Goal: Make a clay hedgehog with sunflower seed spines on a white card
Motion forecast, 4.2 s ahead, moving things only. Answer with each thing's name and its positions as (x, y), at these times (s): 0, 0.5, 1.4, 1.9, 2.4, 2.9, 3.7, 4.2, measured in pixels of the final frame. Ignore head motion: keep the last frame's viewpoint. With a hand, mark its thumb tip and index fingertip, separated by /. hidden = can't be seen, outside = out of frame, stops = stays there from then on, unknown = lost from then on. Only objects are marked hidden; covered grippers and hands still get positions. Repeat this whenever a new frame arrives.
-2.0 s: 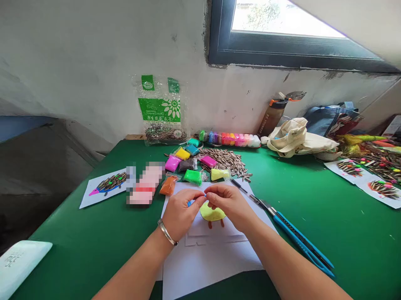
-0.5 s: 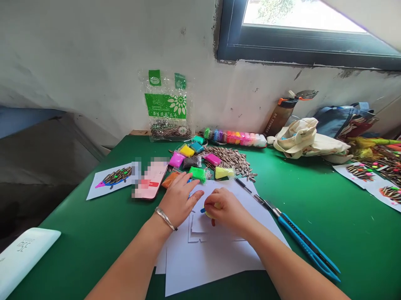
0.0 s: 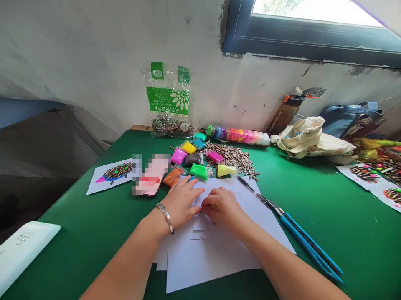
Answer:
left hand: (198, 207)/(205, 192) (197, 210)/(207, 196) (199, 206)/(206, 199) (202, 205)/(206, 199) (202, 204)/(205, 199) (202, 203)/(205, 196) (203, 199)/(206, 194) (203, 196)/(206, 195)
right hand: (205, 206)/(205, 213) (212, 201)/(204, 203) (213, 207)/(212, 215) (214, 206)/(213, 214) (216, 206)/(215, 217) (211, 210)/(214, 218) (211, 215)/(206, 215) (213, 216)/(207, 216)

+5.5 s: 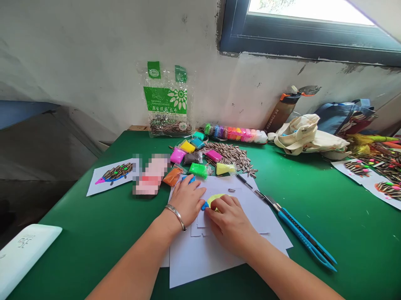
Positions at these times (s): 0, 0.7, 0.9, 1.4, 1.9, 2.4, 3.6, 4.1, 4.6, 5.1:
right hand: (213, 215)/(207, 215) (216, 213)/(208, 212) (216, 213)/(205, 209) (213, 215)/(206, 215) (214, 213)/(206, 213) (216, 212)/(209, 215) (214, 211)/(205, 206) (207, 219)/(205, 213) (206, 213)/(206, 206) (212, 214)/(211, 212)

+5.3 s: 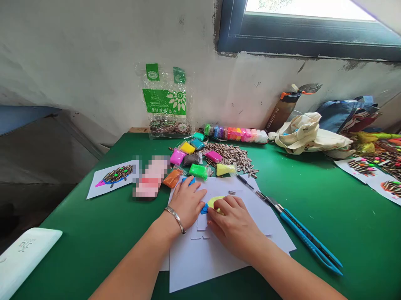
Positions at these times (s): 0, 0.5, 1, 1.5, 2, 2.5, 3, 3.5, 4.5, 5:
right hand: (211, 220)/(210, 216) (208, 219)/(206, 217) (208, 220)/(209, 220) (206, 221)/(206, 220) (205, 220)/(203, 207) (205, 223)/(203, 215) (209, 223)/(207, 216) (213, 221)/(209, 218) (211, 220)/(208, 213) (242, 189)/(237, 188)

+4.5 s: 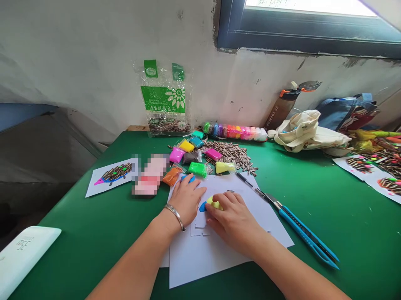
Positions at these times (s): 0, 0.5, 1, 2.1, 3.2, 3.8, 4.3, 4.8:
left hand: (197, 196)/(207, 191) (197, 195)/(207, 191) (201, 190)/(204, 179) (198, 206)/(198, 212) (202, 209)/(199, 214) (198, 207)/(197, 216) (199, 206)/(200, 214) (199, 207)/(200, 216)
right hand: (210, 217)/(207, 210) (241, 186)/(236, 186) (232, 194)/(231, 198) (217, 191)/(213, 197) (213, 204)/(207, 205) (210, 200)/(205, 203) (210, 201)/(205, 205) (211, 210)/(206, 215)

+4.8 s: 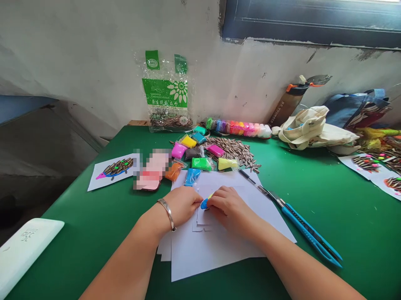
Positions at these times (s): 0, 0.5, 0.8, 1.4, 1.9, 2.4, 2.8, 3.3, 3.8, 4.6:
left hand: (202, 203)/(202, 211) (205, 201)/(201, 211) (207, 200)/(203, 212) (203, 194)/(203, 201) (202, 196)/(202, 203) stops
right hand: (213, 206)/(208, 211) (217, 201)/(214, 206) (217, 198)/(212, 203) (223, 191)/(217, 194) (213, 205)/(206, 207) (211, 204)/(206, 208) stops

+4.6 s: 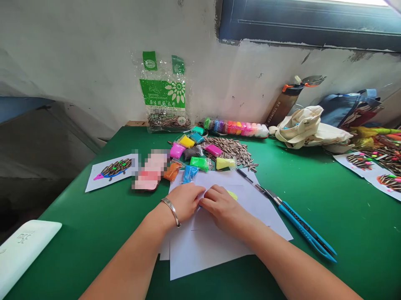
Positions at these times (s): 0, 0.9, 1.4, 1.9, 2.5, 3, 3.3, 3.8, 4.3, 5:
left hand: (198, 198)/(200, 202) (202, 199)/(202, 200) (206, 197)/(205, 197) (207, 197)/(205, 195) (205, 196)/(205, 196) (205, 193)/(203, 197) (199, 197)/(203, 196) (196, 200)/(200, 203) (198, 186)/(201, 185) (199, 180)/(201, 182)
right hand: (208, 203)/(202, 208) (222, 186)/(217, 191) (222, 186)/(217, 191) (223, 185)/(219, 190) (227, 182)/(223, 186) (230, 182)/(224, 185) (231, 183)/(225, 186) (230, 183)/(225, 186) (232, 182)/(226, 183) (229, 182)/(223, 185)

